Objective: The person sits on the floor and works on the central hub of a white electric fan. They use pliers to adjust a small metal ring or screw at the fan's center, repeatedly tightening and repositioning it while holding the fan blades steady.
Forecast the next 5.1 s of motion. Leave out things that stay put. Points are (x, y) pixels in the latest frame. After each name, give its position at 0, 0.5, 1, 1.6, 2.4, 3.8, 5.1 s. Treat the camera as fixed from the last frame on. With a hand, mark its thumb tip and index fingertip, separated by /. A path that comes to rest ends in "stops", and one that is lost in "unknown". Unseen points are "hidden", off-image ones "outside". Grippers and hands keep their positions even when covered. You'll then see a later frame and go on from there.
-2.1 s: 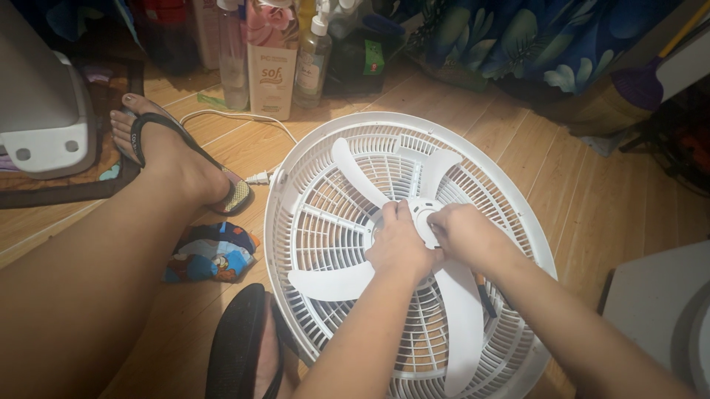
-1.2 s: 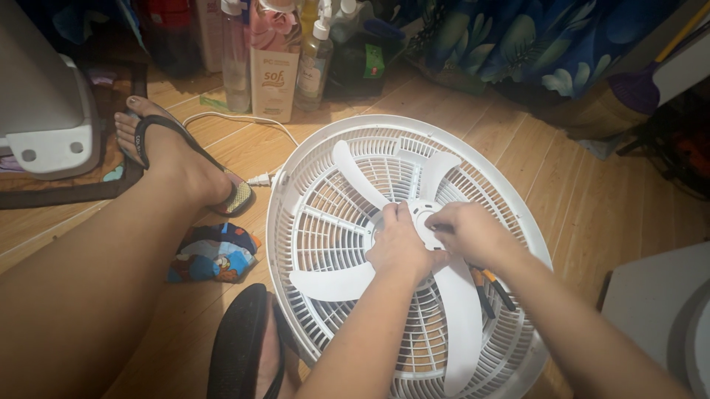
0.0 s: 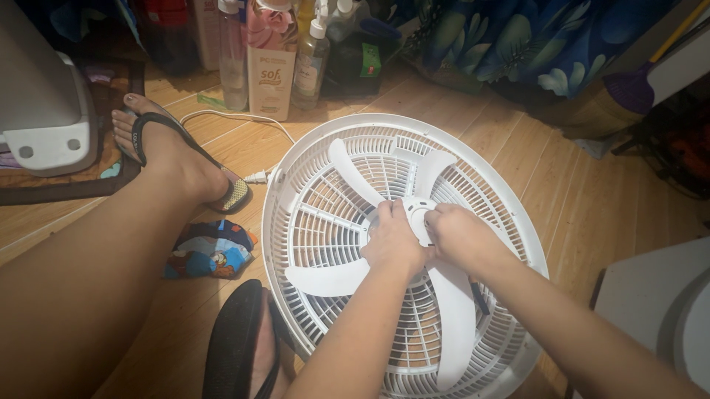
white five-blade fan propeller: (418, 225) (423, 226) (437, 234) (437, 233) (428, 227) (432, 218) (432, 219)
left hand: (438, 257)/(395, 201) (443, 259)/(395, 202) (433, 238)/(435, 202) (433, 228)/(445, 194) (422, 223)/(427, 202) (428, 219)/(426, 188) (429, 219)/(423, 186)
right hand: (428, 246)/(434, 231) (439, 230)/(436, 219) (479, 261)/(476, 253) (446, 236)/(441, 224) (430, 229)/(427, 219) (435, 236)/(436, 226) (434, 239)/(432, 218)

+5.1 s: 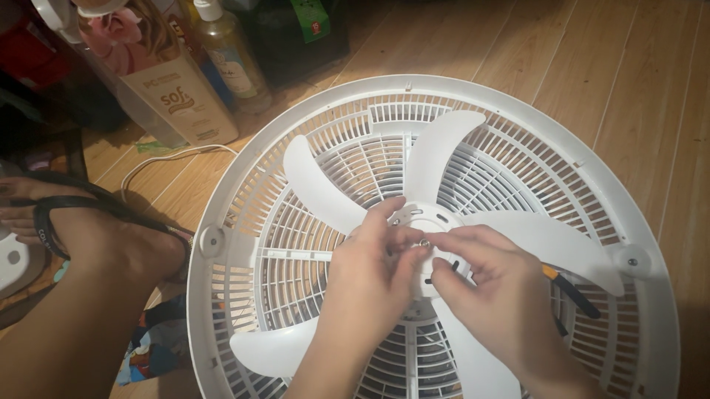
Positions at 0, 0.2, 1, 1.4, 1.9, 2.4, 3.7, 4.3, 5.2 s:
left hand: (419, 250)/(400, 200) (412, 249)/(403, 199) (417, 248)/(406, 200) (420, 254)/(407, 202) (421, 257)/(415, 210) (421, 253)/(413, 213) (415, 251)/(406, 205) stops
right hand: (441, 268)/(432, 237) (437, 265)/(435, 238) (442, 268)/(446, 248) (441, 268)/(441, 239) (438, 263)/(438, 240) (438, 259)/(438, 241) (443, 260)/(443, 235) (439, 260)/(435, 239) (436, 259)/(439, 249)

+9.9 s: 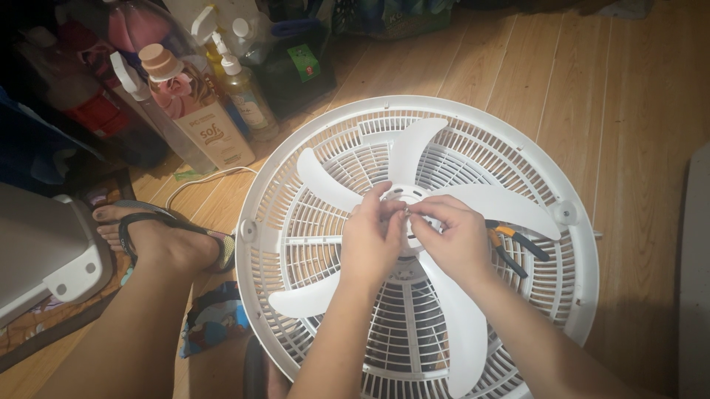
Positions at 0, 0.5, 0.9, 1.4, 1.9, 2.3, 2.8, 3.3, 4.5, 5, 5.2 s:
white five-blade fan propeller: (406, 219) (405, 219) (404, 219) (404, 219) (401, 220) (419, 210) (407, 216) stops
left hand: (399, 213)/(388, 182) (399, 211)/(385, 183) (395, 209)/(379, 180) (394, 209)/(375, 180) (386, 207)/(377, 182) (316, 181)/(302, 159) (402, 173)/(391, 146) (394, 211)/(401, 182) (400, 213)/(389, 181) (405, 212)/(391, 182) (398, 210)/(388, 178)
right hand: (417, 219)/(414, 208) (416, 220)/(414, 206) (417, 221)/(415, 204) (415, 218)/(413, 204) (407, 220)/(409, 207) (448, 206)/(449, 196) (407, 229)/(411, 207) (418, 218)/(411, 203) (414, 213)/(413, 203) (414, 213)/(414, 204) (415, 214)/(409, 199)

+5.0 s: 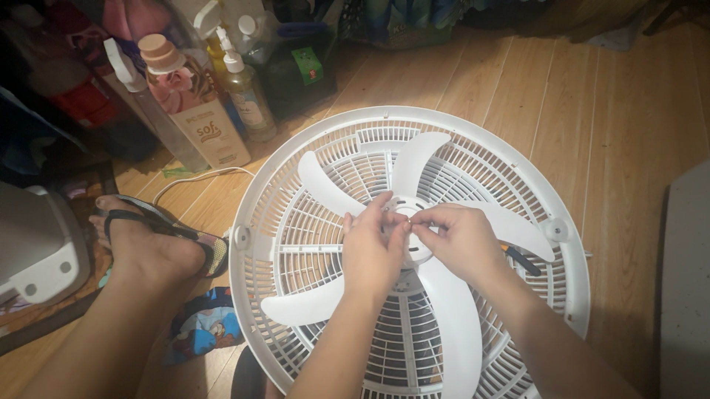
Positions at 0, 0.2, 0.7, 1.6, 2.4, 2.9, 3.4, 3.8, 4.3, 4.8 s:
white five-blade fan propeller: (407, 229) (408, 229) (404, 230) (408, 231) (402, 239) (400, 228) (398, 237) (400, 236) (394, 234) (391, 235)
left hand: (405, 227)/(391, 195) (397, 225)/(389, 192) (393, 226)/(385, 194) (403, 232)/(393, 201) (379, 223)/(371, 196) (396, 222)/(389, 195) (370, 237)/(370, 206) (420, 269)/(378, 200) stops
right hand: (414, 229)/(413, 219) (414, 230)/(408, 214) (413, 230)/(406, 215) (408, 232)/(408, 225) (439, 238)/(432, 222) (412, 237)/(407, 191) (409, 244)/(409, 219) (423, 239)/(412, 214) (413, 232)/(393, 211) (404, 231)/(398, 215)

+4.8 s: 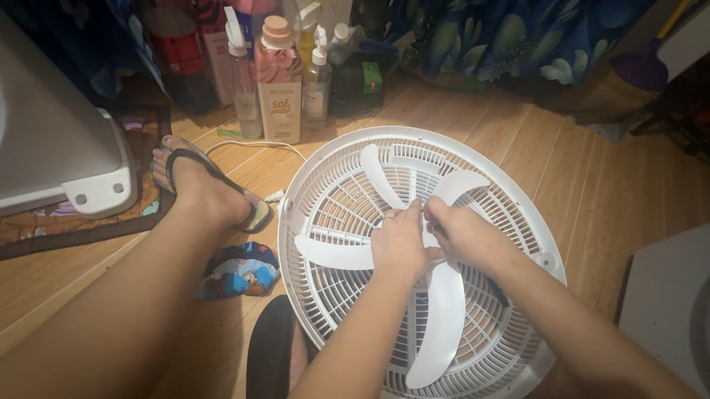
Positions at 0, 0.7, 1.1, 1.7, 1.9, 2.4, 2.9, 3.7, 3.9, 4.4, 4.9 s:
orange and black pliers: (496, 290) (496, 290) (496, 290) (496, 290) (496, 290) (487, 267) (512, 291) (458, 259) (450, 257) (465, 249) (457, 246)
left hand: (441, 259)/(414, 200) (441, 259)/(413, 202) (440, 257)/(415, 203) (441, 258)/(413, 203) (443, 260)/(414, 203) (449, 254)/(416, 212) (450, 255)/(414, 209) (458, 267)/(457, 286) (450, 257)/(451, 280) (453, 268)/(450, 270) (432, 258)/(414, 213)
right hand: (435, 230)/(433, 216) (439, 231)/(430, 214) (433, 228)/(427, 215) (454, 209)/(459, 201) (489, 226)/(492, 239) (481, 281)/(503, 255) (502, 304)/(523, 287) (477, 277)/(481, 271) (461, 283)/(460, 284) (454, 291)/(471, 286) (458, 282)/(472, 277)

